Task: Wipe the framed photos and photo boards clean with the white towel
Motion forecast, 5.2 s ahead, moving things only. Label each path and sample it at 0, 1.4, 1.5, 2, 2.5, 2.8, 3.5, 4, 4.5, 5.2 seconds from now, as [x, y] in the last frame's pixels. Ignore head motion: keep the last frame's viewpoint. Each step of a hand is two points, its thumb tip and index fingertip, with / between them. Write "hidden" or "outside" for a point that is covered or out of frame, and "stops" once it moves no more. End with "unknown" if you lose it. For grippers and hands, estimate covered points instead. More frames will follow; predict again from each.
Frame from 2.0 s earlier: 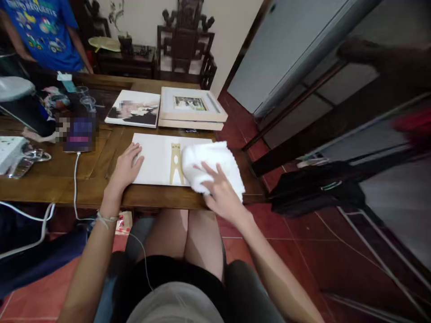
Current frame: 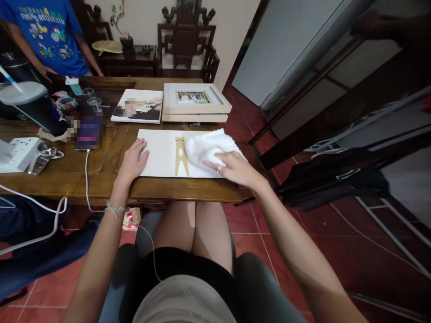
white towel: [212, 151] [217, 171] [214, 168] [188, 150] [192, 139] [173, 151] [160, 148] [180, 136] [187, 132] [209, 148]
left hand: [148, 151]/[150, 144] [147, 151]/[150, 144] [148, 151]/[149, 144] [147, 152]/[150, 144] [148, 151]/[150, 144] [143, 147]/[147, 142] [122, 135]/[133, 129] [146, 152]/[150, 146] stops
right hand: [206, 163]/[221, 170] [208, 192]/[211, 201] [210, 184]/[216, 194] [175, 174]/[169, 172] [184, 145]/[184, 153] [160, 176]/[157, 172] [145, 166]/[142, 162] [161, 141]/[165, 146] [179, 126]/[178, 136] [205, 145]/[207, 156]

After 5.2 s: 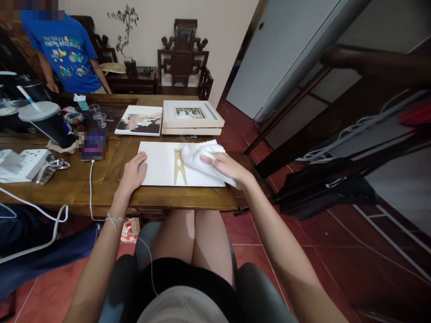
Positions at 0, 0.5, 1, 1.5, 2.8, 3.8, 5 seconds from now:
white towel: [205, 159] [212, 171] [203, 143] [214, 180] [210, 146] [204, 146] [208, 145]
right hand: [201, 157]/[203, 167] [207, 187]/[206, 195] [196, 140]/[200, 148] [212, 195]/[221, 206] [200, 149]/[204, 156] [195, 156]/[193, 157] [211, 161]/[199, 158]

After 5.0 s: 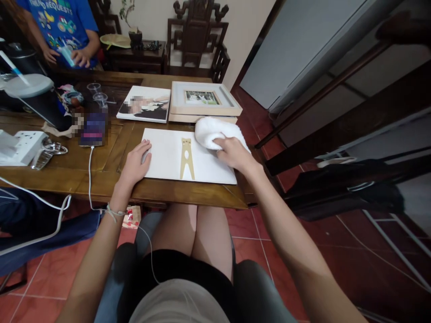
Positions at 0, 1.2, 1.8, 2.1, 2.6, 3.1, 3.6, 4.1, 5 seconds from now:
white towel: [220, 135] [196, 175] [188, 156] [186, 155] [169, 166] [170, 127] [221, 162] [218, 134] [219, 150]
left hand: [150, 153]/[154, 146] [150, 154]/[155, 146] [150, 154]/[156, 145] [151, 154]/[155, 146] [133, 140]/[141, 133] [148, 154]/[153, 146] stops
right hand: [222, 153]/[208, 149] [206, 200]/[183, 200] [185, 179]/[170, 174] [196, 176]/[178, 172] [173, 186]/[158, 186] [167, 135]/[158, 132] [228, 185]/[212, 184] [217, 148]/[205, 146] [218, 170]/[206, 167]

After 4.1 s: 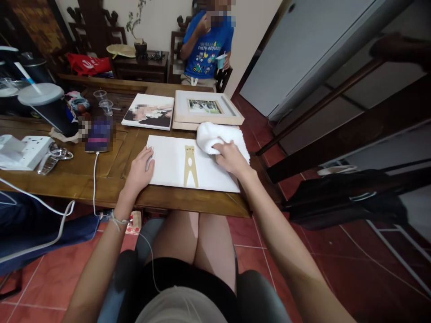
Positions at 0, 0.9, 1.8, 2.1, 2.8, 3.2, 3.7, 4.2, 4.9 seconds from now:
white towel: [222, 143] [223, 158] [226, 180] [225, 167] [230, 181] [222, 154] [225, 154] [233, 187] [221, 149]
right hand: [221, 156]/[209, 154] [222, 178]/[210, 175] [231, 208]/[219, 210] [230, 187]/[217, 188] [246, 206]/[232, 208] [218, 173]/[209, 172] [231, 171]/[223, 174] [241, 214]/[230, 217] [215, 163]/[209, 164]

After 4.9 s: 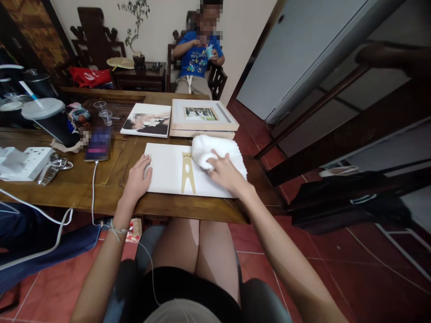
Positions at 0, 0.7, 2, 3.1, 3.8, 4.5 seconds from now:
white towel: [218, 156] [208, 153] [186, 187] [169, 147] [222, 178] [223, 175]
right hand: [212, 170]/[206, 170] [197, 166]/[190, 165] [192, 210]/[180, 216] [163, 154]/[157, 157] [225, 200]/[221, 203] [220, 198]/[212, 199]

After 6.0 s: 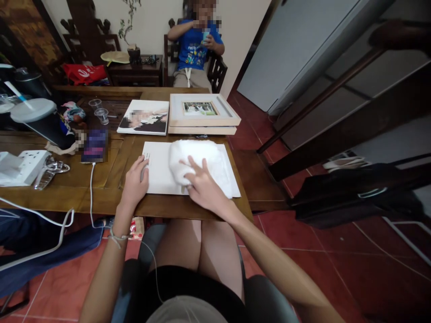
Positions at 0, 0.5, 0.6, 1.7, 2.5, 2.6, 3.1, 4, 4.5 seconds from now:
white towel: [199, 164] [222, 154] [214, 150] [180, 172] [218, 183] [223, 178] [188, 164] [195, 178] [224, 160]
left hand: [147, 169]/[151, 161] [147, 169]/[151, 161] [147, 169]/[151, 161] [146, 169]/[150, 160] [147, 168]/[150, 160] [148, 168]/[151, 160] [147, 168]/[150, 160] [146, 166]/[146, 156] [142, 165]/[136, 153]
right hand: [194, 186]/[184, 186] [220, 168]/[219, 171] [201, 161]/[194, 160] [178, 200]/[168, 201] [217, 208]/[211, 214] [230, 200]/[219, 205] [184, 190]/[176, 191] [200, 201]/[195, 209] [215, 176]/[212, 181]

